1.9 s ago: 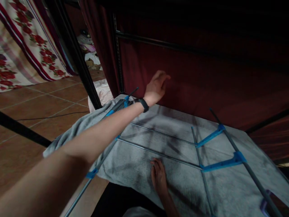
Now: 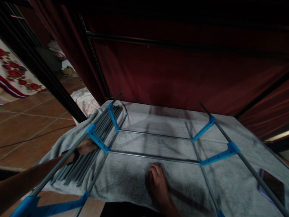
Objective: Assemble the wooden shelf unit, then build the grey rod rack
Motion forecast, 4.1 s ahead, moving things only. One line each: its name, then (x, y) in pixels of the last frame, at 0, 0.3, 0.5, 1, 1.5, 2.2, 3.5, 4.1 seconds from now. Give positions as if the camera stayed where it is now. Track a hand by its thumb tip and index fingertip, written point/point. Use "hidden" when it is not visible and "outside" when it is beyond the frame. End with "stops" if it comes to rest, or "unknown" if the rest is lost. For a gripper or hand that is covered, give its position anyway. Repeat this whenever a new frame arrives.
grey metal rod: hidden hidden hidden hidden (134, 103) (142, 117) (143, 111) (157, 115)
right hand: (154, 174)/(148, 172) (153, 175)/(148, 172) (154, 175)/(148, 172) (170, 156)/(166, 152) (193, 134)/(194, 130) (209, 125)/(210, 120) (210, 124)/(208, 122) (208, 127)/(209, 125)

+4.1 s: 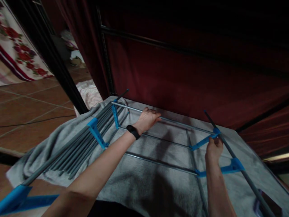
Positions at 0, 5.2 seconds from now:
left hand: (160, 120)/(158, 119) (118, 131)/(111, 124)
right hand: (210, 137)/(211, 136) (193, 151)/(196, 145)

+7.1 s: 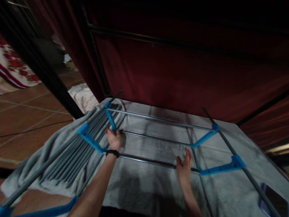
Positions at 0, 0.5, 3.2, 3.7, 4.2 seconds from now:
left hand: (119, 133)/(112, 128) (135, 125)/(135, 115) unknown
right hand: (179, 158)/(185, 149) (152, 184)/(149, 171) (150, 182)/(148, 169) (162, 182)/(159, 170) (188, 200)/(190, 188)

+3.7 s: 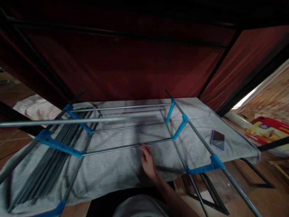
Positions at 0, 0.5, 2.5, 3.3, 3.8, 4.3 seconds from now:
grey metal rod: (123, 107) (123, 107) (123, 107) (123, 107) (123, 107) (116, 107)
grey metal rod: hidden (98, 141) (137, 157) stops
grey rod rack with blue connectors: (131, 146) (131, 146) (130, 149) (130, 150) (127, 146) (126, 143)
right hand: (143, 156)/(139, 149) (163, 159)/(165, 152) (166, 124)/(166, 121) (166, 121)/(167, 124) (171, 110)/(178, 105) (175, 101)/(175, 98)

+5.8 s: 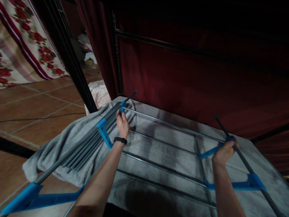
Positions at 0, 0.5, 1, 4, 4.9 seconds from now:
grey metal rod: (163, 187) (163, 187) (163, 187) (153, 160) (152, 155)
left hand: (122, 114)/(122, 112) (122, 107)/(125, 114) (124, 116)/(122, 114) unknown

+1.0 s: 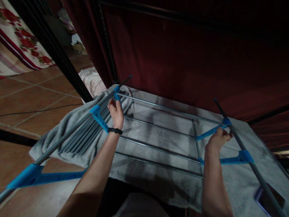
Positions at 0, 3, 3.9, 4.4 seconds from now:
grey metal rod: (156, 164) (151, 143) (149, 139) (151, 133)

